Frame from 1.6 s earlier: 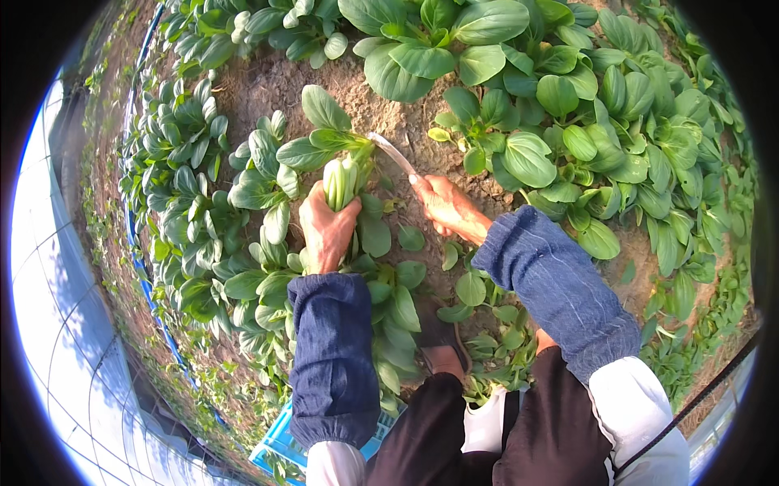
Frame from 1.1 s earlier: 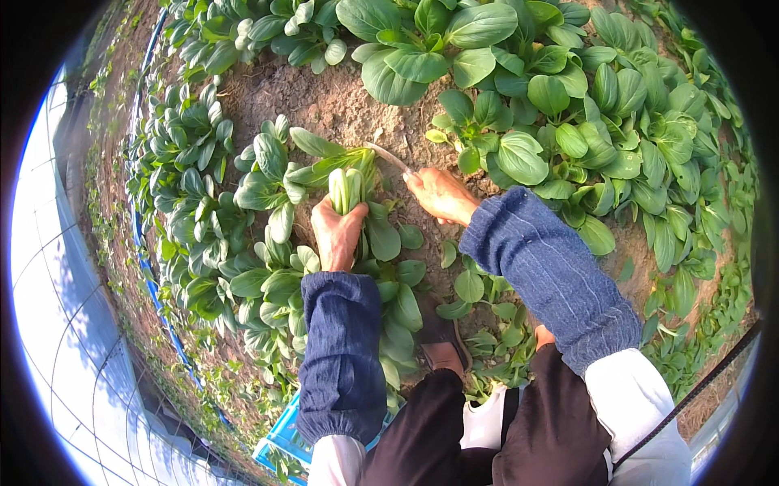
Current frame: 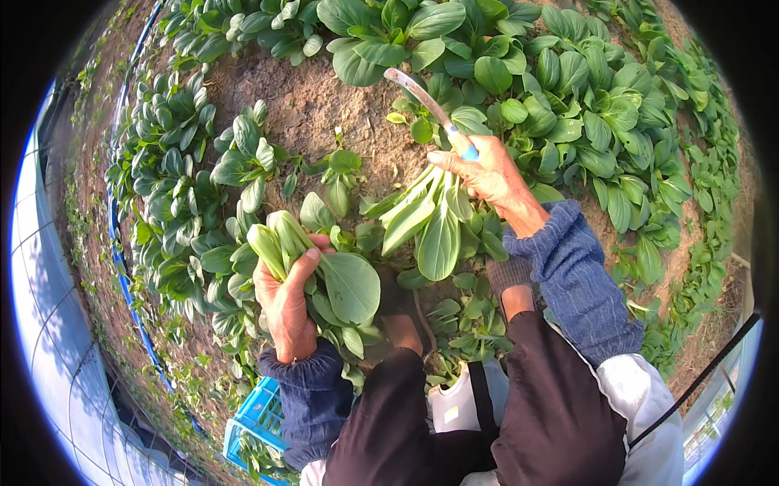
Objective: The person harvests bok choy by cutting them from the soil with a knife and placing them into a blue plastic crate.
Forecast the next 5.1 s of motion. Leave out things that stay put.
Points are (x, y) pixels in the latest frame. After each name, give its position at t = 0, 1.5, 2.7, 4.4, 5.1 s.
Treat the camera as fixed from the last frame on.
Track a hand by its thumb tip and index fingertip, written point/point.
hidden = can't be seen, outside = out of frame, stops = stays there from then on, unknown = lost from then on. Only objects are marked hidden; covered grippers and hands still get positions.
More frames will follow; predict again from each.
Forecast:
curved knife with blue handle: (438, 114) (403, 222) (393, 246) (380, 212) (408, 174)
large bunch of bok choy: (304, 258) (383, 273) (349, 293) (357, 315) (337, 324)
left hand: (318, 254)/(306, 227) (379, 284)/(376, 264) (348, 304)/(338, 281) (356, 313)/(359, 294) (339, 322)/(334, 280)
right hand: (428, 158)/(446, 168) (416, 232)/(431, 246) (406, 259)/(418, 264) (405, 248)/(411, 246) (421, 213)/(431, 216)

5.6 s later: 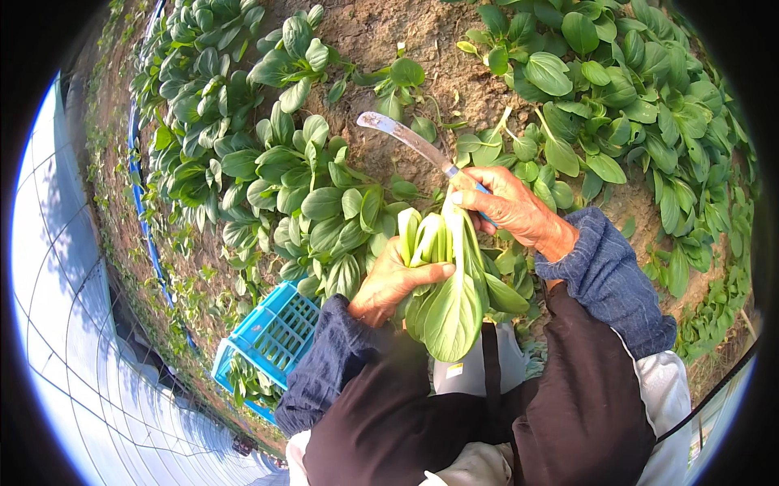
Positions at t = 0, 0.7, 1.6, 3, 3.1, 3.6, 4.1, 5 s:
curved knife with blue handle: (428, 152) (418, 195) (419, 197) (406, 135) (413, 137) (422, 155) (417, 203) (412, 219)
large bunch of bok choy: (443, 267) (376, 236) (353, 246) (401, 254) (404, 254) (428, 263) (395, 245) (374, 256)
left hand: (454, 266)/(454, 242) (373, 259)/(363, 234) (353, 252)/(352, 241) (405, 261)/(403, 224) (409, 257)/(402, 221) (443, 274)/(414, 220) (385, 273)/(380, 237) (377, 275)/(363, 251)
right hand: (456, 192)/(453, 203) (432, 210)/(444, 202) (431, 217)/(444, 215) (420, 184)/(442, 195) (424, 185)/(444, 199) (424, 203)/(423, 216) (430, 215)/(445, 218) (429, 234)/(442, 228)

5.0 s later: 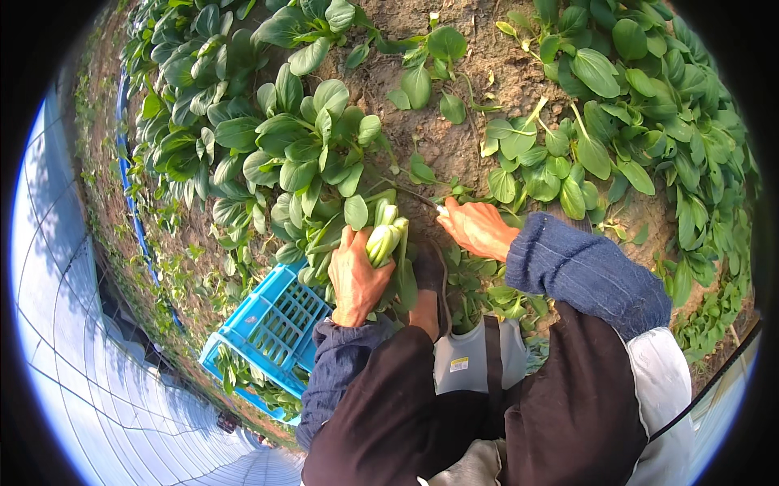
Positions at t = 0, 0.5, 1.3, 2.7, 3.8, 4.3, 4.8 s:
curved knife with blue handle: (426, 202) (418, 116) hidden outside outside (224, 464) (226, 446)
large bunch of bok choy: (385, 241) (374, 252) (250, 483) (278, 433) (281, 457) (298, 461) (295, 449)
left hand: (387, 261)/(372, 234) (362, 262)/(356, 224) outside/(203, 459) (252, 438)/(248, 420) (274, 453)/(248, 424) (288, 481)/(248, 442) (270, 468)/(258, 427)
right hand: (444, 219)/(457, 214) (428, 181)/(421, 173) outside outside outside/(279, 474) (286, 464)/(271, 444) (278, 458)/(263, 430)

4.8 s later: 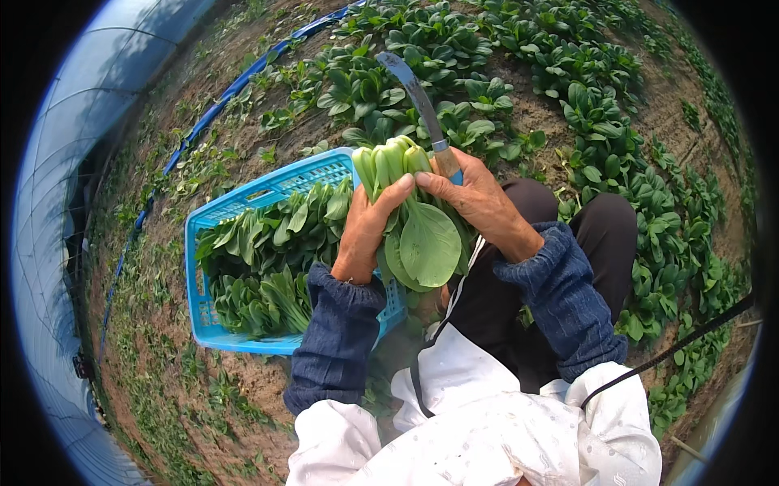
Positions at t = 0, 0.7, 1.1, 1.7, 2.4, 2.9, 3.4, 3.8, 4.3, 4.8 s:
curved knife with blue handle: (430, 119) (462, 105) (432, 129) (459, 104) (428, 121) (461, 122) (463, 118) (427, 141) (429, 164) (422, 159)
large bunch of bok choy: (408, 207) (408, 204) (425, 215) (410, 193) (411, 199) (437, 183) (433, 182) (338, 226) (180, 252) (235, 282)
left hand: (406, 176)/(411, 161) (399, 174)/(400, 161) (424, 196)/(425, 174) (380, 167)/(396, 152) (404, 166)/(410, 152) (408, 160)/(406, 134) (459, 217)/(387, 143) (352, 230)/(325, 196) (191, 263)/(161, 248) (244, 266)/(226, 254)
right hand: (421, 176)/(413, 164) (438, 168)/(453, 168) (436, 200)/(452, 195) (460, 162)/(469, 153) (418, 176)/(422, 162) (452, 168)/(440, 158) (461, 158)/(439, 157) (428, 165)/(416, 179) (432, 178)/(427, 201) (423, 172)/(424, 196)

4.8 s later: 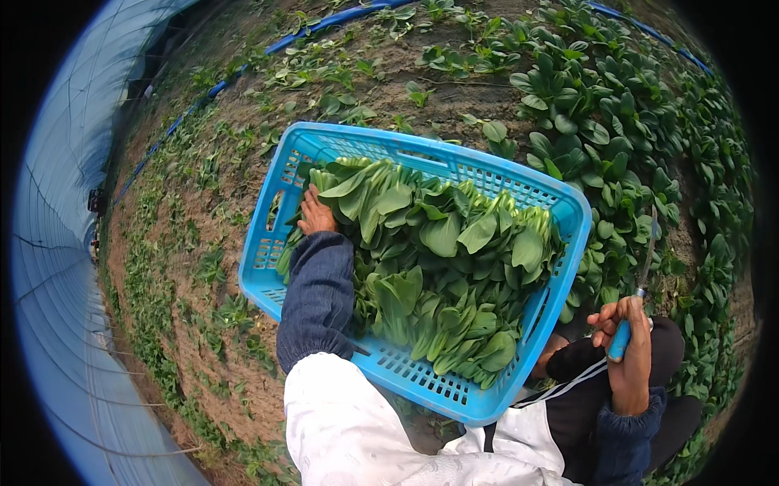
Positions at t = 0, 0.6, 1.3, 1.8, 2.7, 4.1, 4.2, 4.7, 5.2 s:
curved knife with blue handle: (644, 279) (620, 273) (626, 274) (606, 273) (612, 275) (652, 291) stops
large bunch of bok choy: (307, 219) (292, 154) (321, 185) (309, 182) (321, 170) (331, 179) stops
left hand: (327, 205)/(310, 182) (282, 184)/(275, 145) (316, 204)/(299, 183) (298, 205)/(289, 173) (333, 173)/(304, 167) (350, 176)/(347, 168) (371, 170)/(367, 163) (353, 169)/(347, 166) (431, 168)/(408, 173)
right hand: (638, 293)/(621, 312) (614, 293)/(597, 315) (624, 291)/(609, 314) (604, 292)/(588, 316) (608, 294)/(592, 318) (649, 306)/(632, 327) stops

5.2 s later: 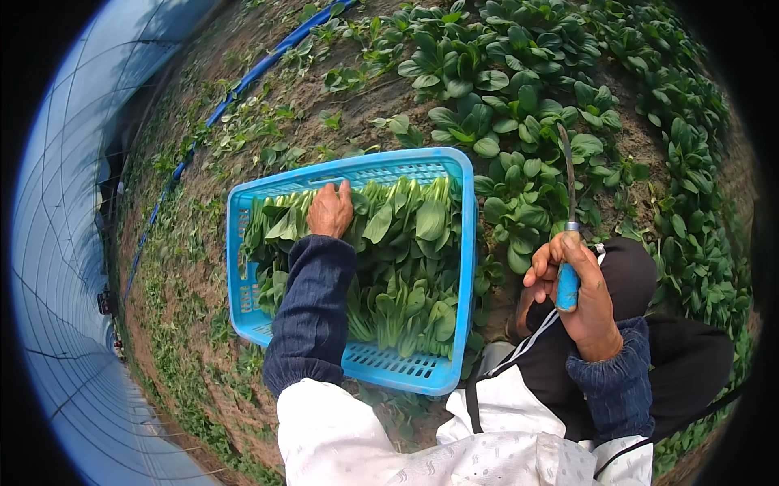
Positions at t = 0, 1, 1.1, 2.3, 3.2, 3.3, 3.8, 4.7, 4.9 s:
curved knife with blue handle: (572, 214) (607, 217) (601, 220) (546, 248) (580, 226) (562, 230) (537, 223) (586, 183) (591, 198)
small bunch of bok choy: hidden (567, 231) (567, 231) (529, 218) (551, 229) (533, 213) (508, 212) (545, 217) (543, 218)
left hand: (347, 183)/(335, 193) (570, 215)/(572, 213) (570, 215)/(571, 214) (520, 224)/(528, 211) (543, 238)/(544, 223) (523, 223)/(527, 205) (498, 225)/(504, 206) (552, 223)/(549, 216) (553, 224)/(547, 212)
right hand: (575, 230)/(554, 259) (611, 229)/(601, 248) (604, 233)/(596, 252) (552, 257)/(554, 266) (580, 240)/(579, 252) (567, 244)/(568, 254) (539, 230)/(543, 238) (587, 205)/(574, 208) (586, 215)/(582, 229)

